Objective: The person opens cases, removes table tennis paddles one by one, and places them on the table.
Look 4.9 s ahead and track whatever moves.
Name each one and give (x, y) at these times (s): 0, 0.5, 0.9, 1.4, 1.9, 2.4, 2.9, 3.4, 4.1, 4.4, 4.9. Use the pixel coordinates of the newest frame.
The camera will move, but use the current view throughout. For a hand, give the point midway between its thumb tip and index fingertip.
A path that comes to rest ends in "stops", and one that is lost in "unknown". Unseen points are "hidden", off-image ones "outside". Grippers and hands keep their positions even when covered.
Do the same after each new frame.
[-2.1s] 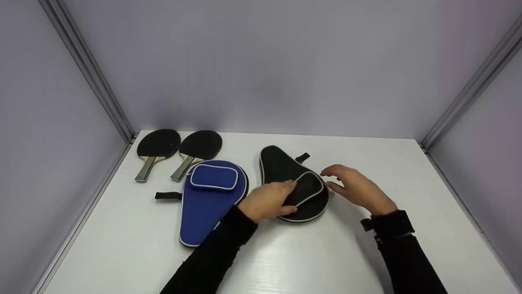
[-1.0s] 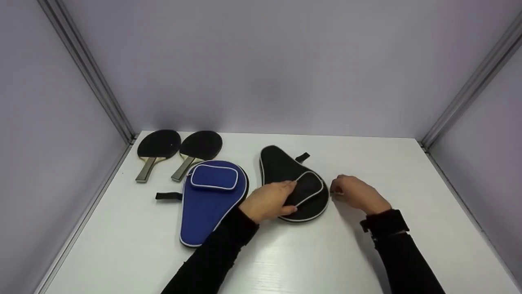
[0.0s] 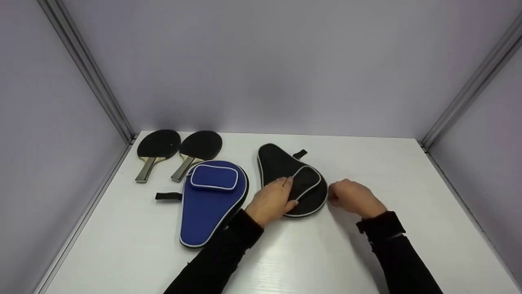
black paddle case with white trim: (289, 180) (288, 180) (295, 186) (303, 195) (304, 196) (304, 194) (302, 191) (299, 187) stops
left hand: (294, 188) (294, 188) (306, 195) (309, 204) (289, 197) (290, 194) (290, 190) (290, 187) unknown
right hand: (336, 201) (334, 203) (341, 197) (345, 190) (345, 190) (347, 190) (347, 190) (346, 190) (346, 195) (349, 203) (344, 208)

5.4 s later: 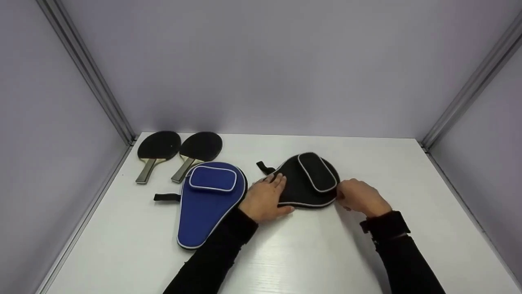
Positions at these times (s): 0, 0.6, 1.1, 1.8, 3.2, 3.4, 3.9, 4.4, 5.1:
black paddle case with white trim: (297, 185) (308, 194) (313, 204) (312, 204) (291, 185) (288, 184) (287, 183) (287, 186) (291, 189)
left hand: (290, 191) (304, 212) (312, 227) (316, 227) (304, 202) (303, 200) (302, 199) (304, 201) (299, 199)
right hand: (346, 203) (349, 191) (348, 189) (347, 188) (324, 200) (322, 204) (324, 208) (331, 201) (336, 193)

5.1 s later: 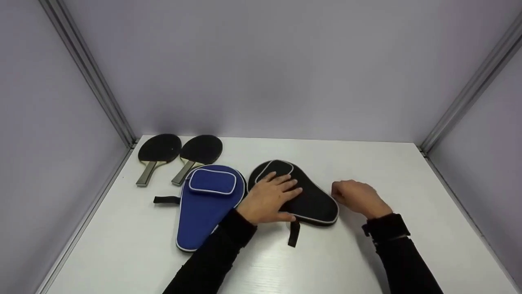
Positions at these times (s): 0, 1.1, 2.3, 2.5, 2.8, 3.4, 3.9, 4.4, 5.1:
black paddle case with white trim: (290, 193) (294, 187) (290, 179) (290, 179) (290, 179) (290, 180) (290, 179) (292, 180) (315, 206)
left hand: (298, 202) (280, 188) (277, 182) (277, 182) (277, 182) (279, 183) (283, 188) (284, 190) (297, 210)
right hand: (335, 196) (340, 191) (336, 212) (329, 212) (326, 210) (328, 202) (328, 188) stops

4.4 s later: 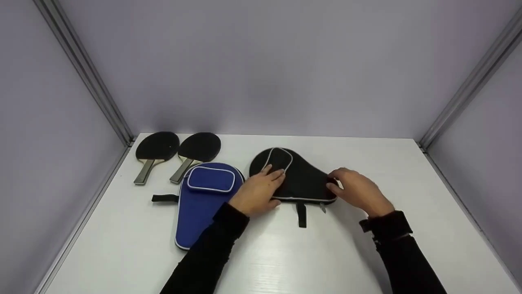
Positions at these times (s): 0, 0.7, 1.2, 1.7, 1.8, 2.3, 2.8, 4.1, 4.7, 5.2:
black paddle case with white trim: (291, 177) (314, 203) (320, 223) (310, 210) (310, 209) (307, 206) (306, 206) (301, 206) (298, 196) (291, 189)
left hand: (283, 187) (297, 207) (299, 214) (296, 196) (296, 197) (321, 231) (321, 238) (307, 217) (296, 198) (282, 195)
right hand: (327, 182) (330, 182) (330, 188) (333, 182) (334, 180) (330, 171) (328, 170) (331, 195) (337, 191) (341, 185)

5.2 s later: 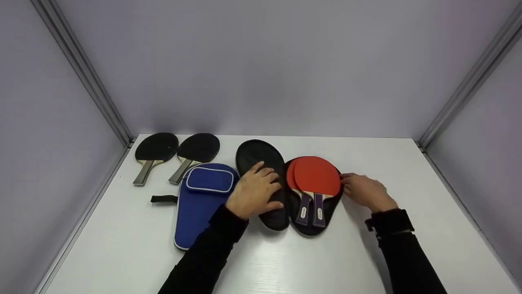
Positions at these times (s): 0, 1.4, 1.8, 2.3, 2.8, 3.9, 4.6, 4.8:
red table tennis paddle: (316, 183) (311, 174) (314, 174) (314, 172) (321, 162) (346, 147) (376, 150) (386, 151)
right hand: (340, 185) (320, 201) (313, 204) (322, 194) (335, 175) (372, 155) (400, 160) (408, 161)

